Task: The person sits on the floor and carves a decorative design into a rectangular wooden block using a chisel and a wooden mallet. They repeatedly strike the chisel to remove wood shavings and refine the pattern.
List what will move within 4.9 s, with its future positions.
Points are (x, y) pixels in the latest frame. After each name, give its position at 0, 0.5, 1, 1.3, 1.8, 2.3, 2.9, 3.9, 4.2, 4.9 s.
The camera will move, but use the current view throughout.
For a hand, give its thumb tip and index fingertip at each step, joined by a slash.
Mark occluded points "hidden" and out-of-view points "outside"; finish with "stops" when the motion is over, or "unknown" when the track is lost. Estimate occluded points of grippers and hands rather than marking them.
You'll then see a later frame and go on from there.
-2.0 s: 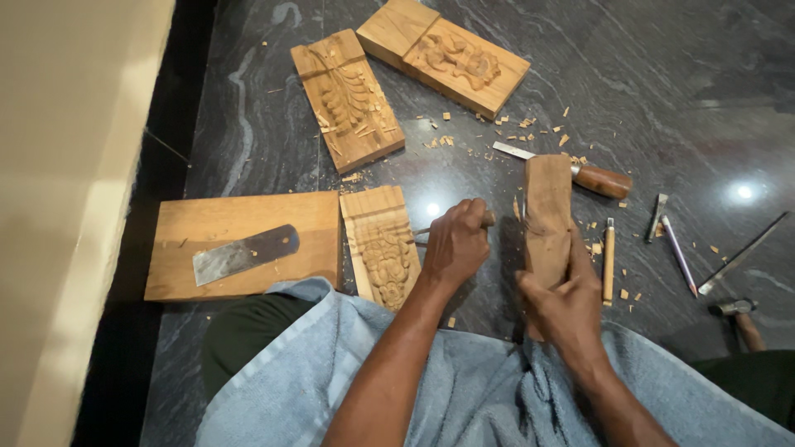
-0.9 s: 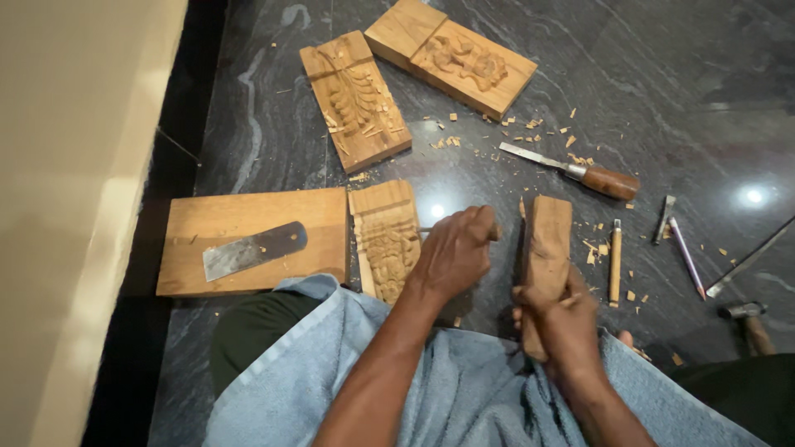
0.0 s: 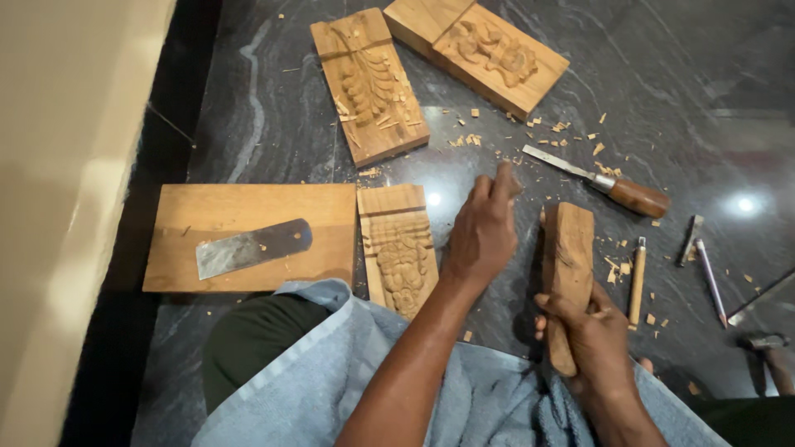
wooden block mallet: (569, 276) (564, 272) (562, 274) (564, 275) (547, 175) (523, 153) (547, 147) (568, 199) (566, 193) (565, 187)
small chisel with dark wooden handle: (499, 195) (430, 173) (446, 181) (451, 188) (458, 191) (462, 191) (462, 197) (469, 194) stops
left hand: (504, 204)/(502, 163) (437, 169)/(435, 154) (447, 208)/(446, 199) (449, 212)/(448, 203) (455, 215)/(452, 207) (455, 217)/(454, 209) (456, 220)/(457, 213) (461, 218)/(461, 214) stops
right hand: (545, 300)/(552, 275) (542, 294)/(549, 278) (544, 295)/(548, 279) (542, 296)/(547, 278) (549, 226)/(564, 156) (538, 204)/(543, 143) (547, 191)/(563, 142) (556, 249)/(586, 198) (553, 243)/(584, 193) (547, 237)/(581, 187)

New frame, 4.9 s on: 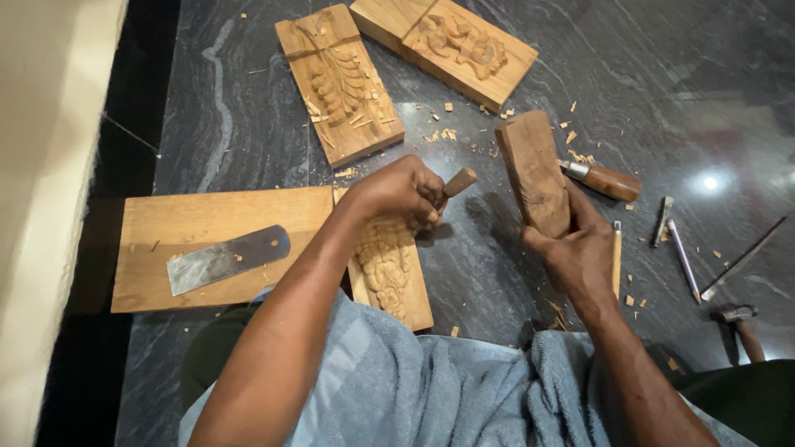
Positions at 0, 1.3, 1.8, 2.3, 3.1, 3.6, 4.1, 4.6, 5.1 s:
wooden block mallet: (537, 180) (568, 187) (539, 203) (537, 203) (534, 196) (492, 180) (423, 198) (413, 194) (491, 182)
small chisel with dark wooden handle: (446, 194) (339, 125) (380, 189) (361, 201) (372, 206) (375, 206) (381, 220) (380, 220) (363, 209)
left hand: (436, 220)/(439, 216) (354, 141)/(358, 127) (395, 199)/(398, 193) (375, 206)/(378, 210) (390, 211)/(391, 211) (396, 214)/(389, 212) (401, 212)/(394, 205) (395, 217)/(391, 207) (388, 209)/(389, 208)
right hand: (522, 231)/(552, 179) (563, 244)/(587, 185) (531, 258)/(555, 203) (527, 258)/(550, 204) (521, 253)/(558, 190) (493, 242)/(532, 156) (465, 228)/(450, 170) (461, 232)/(450, 172) (490, 242)/(531, 164)

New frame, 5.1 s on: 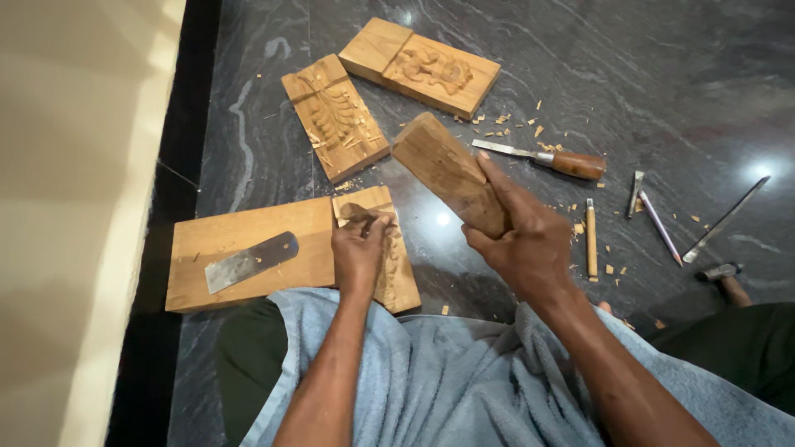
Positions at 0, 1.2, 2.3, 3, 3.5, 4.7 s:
wooden block mallet: (455, 178) (444, 172) (419, 205) (494, 200) (482, 204) (388, 159)
small chisel with dark wooden handle: (364, 220) (383, 219) (395, 230) (369, 205) (376, 207) (382, 214)
left hand: (386, 217)/(388, 217) (400, 220)/(395, 220) (409, 225)/(406, 219) (387, 213)/(386, 207) (392, 214)/(397, 211) (391, 221)/(399, 214)
right hand: (466, 232)/(482, 157) (465, 220)/(475, 149) (457, 235)/(439, 183) (494, 255)/(522, 182) (491, 255)/(509, 184) (428, 193)/(415, 136)

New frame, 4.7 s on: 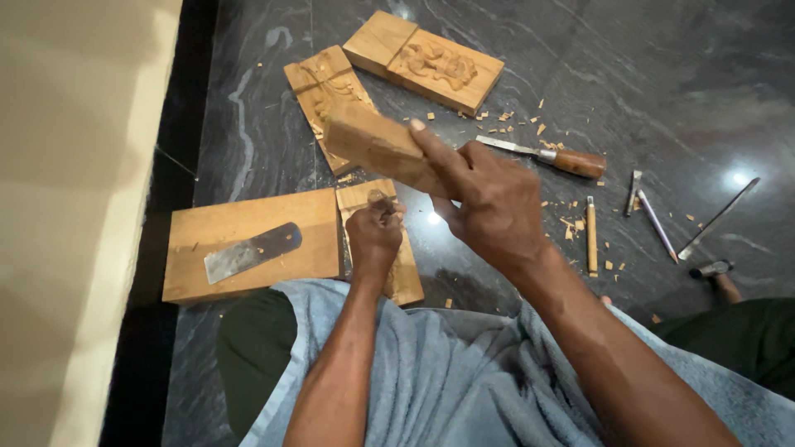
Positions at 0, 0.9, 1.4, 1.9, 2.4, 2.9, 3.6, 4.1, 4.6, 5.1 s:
wooden block mallet: (393, 151) (457, 166) (421, 167) (422, 164) (495, 160) (487, 158) (410, 176) (427, 174) (486, 231) (513, 235)
small chisel with dark wooden handle: (381, 209) (383, 203) (398, 204) (397, 203) (359, 199) (383, 202) (394, 207) (389, 208) (351, 190) (451, 219)
left hand: (391, 216)/(398, 209) (396, 209)/(398, 205) (401, 211)/(407, 191) (401, 212)/(403, 199) (381, 200)/(386, 197) (397, 212)/(396, 208) (402, 213)/(402, 202) (397, 214)/(399, 206) (380, 197)/(362, 165) (486, 224)/(493, 196)
right hand: (431, 186)/(421, 128) (474, 214)/(488, 144) (456, 204)/(446, 148) (458, 198)/(445, 147) (491, 215)/(529, 138) (490, 212)/(521, 136) (453, 197)/(420, 152) (467, 217)/(456, 164) (488, 274)/(504, 233) (499, 262)/(505, 236)

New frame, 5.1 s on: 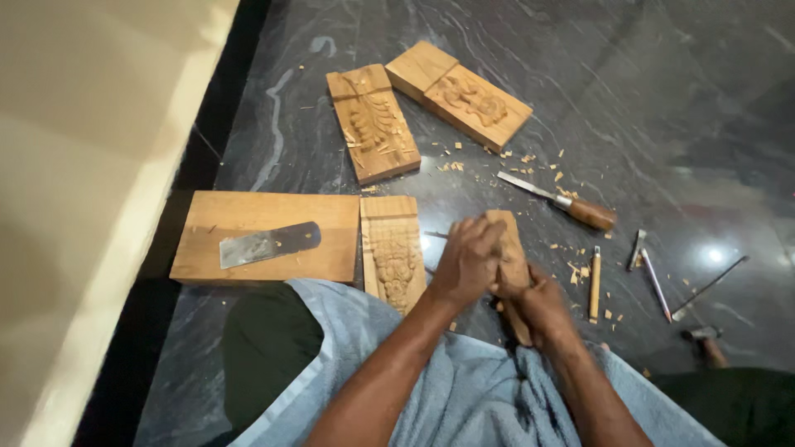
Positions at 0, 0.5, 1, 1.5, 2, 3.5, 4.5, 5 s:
wooden block mallet: (511, 264) (513, 264) (512, 263) (512, 264) (548, 261) (530, 266) (513, 286) (548, 269)
small chisel with dark wooden handle: (461, 240) (457, 243) (456, 245) (456, 243) (454, 243) (455, 240) (454, 230) (503, 277)
left hand: (493, 250)/(504, 225) (479, 256)/(488, 238) (471, 255)/(483, 250) (474, 255)/(478, 251) (475, 250)/(477, 249) (474, 248)/(481, 242) (474, 255)/(479, 257) (539, 282)/(534, 270)
right hand: (495, 288)/(502, 264) (498, 289)/(509, 266) (497, 289)/(510, 265) (496, 288)/(507, 266) (514, 301)/(556, 279) (505, 310)/(552, 263) (486, 314)/(505, 281) (537, 297)/(581, 257)

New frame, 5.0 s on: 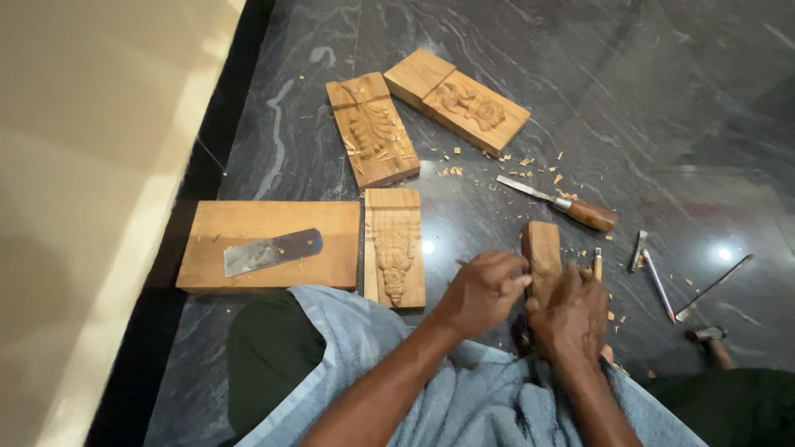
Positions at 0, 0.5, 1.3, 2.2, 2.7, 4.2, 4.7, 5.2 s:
wooden block mallet: (542, 267) (576, 284) stops
small chisel with dark wooden handle: (496, 274) (569, 267) (631, 254) (629, 255) (608, 250) (549, 271) stops
pale carved wooden block: (394, 248) (390, 246) (471, 267) (422, 246) (417, 248) (428, 241) stops
left hand: (531, 279)/(526, 267) (474, 252)/(406, 215) (480, 314)/(467, 246) (421, 264)/(440, 207) (425, 279)/(434, 219) (430, 263)/(439, 241) (432, 257)/(437, 231) (431, 258)/(436, 227)
right hand: (533, 295)/(575, 254) (560, 272)/(545, 276) (620, 251)/(608, 260) (618, 254)/(606, 262) (600, 252)/(589, 257) (550, 271)/(533, 276) stops

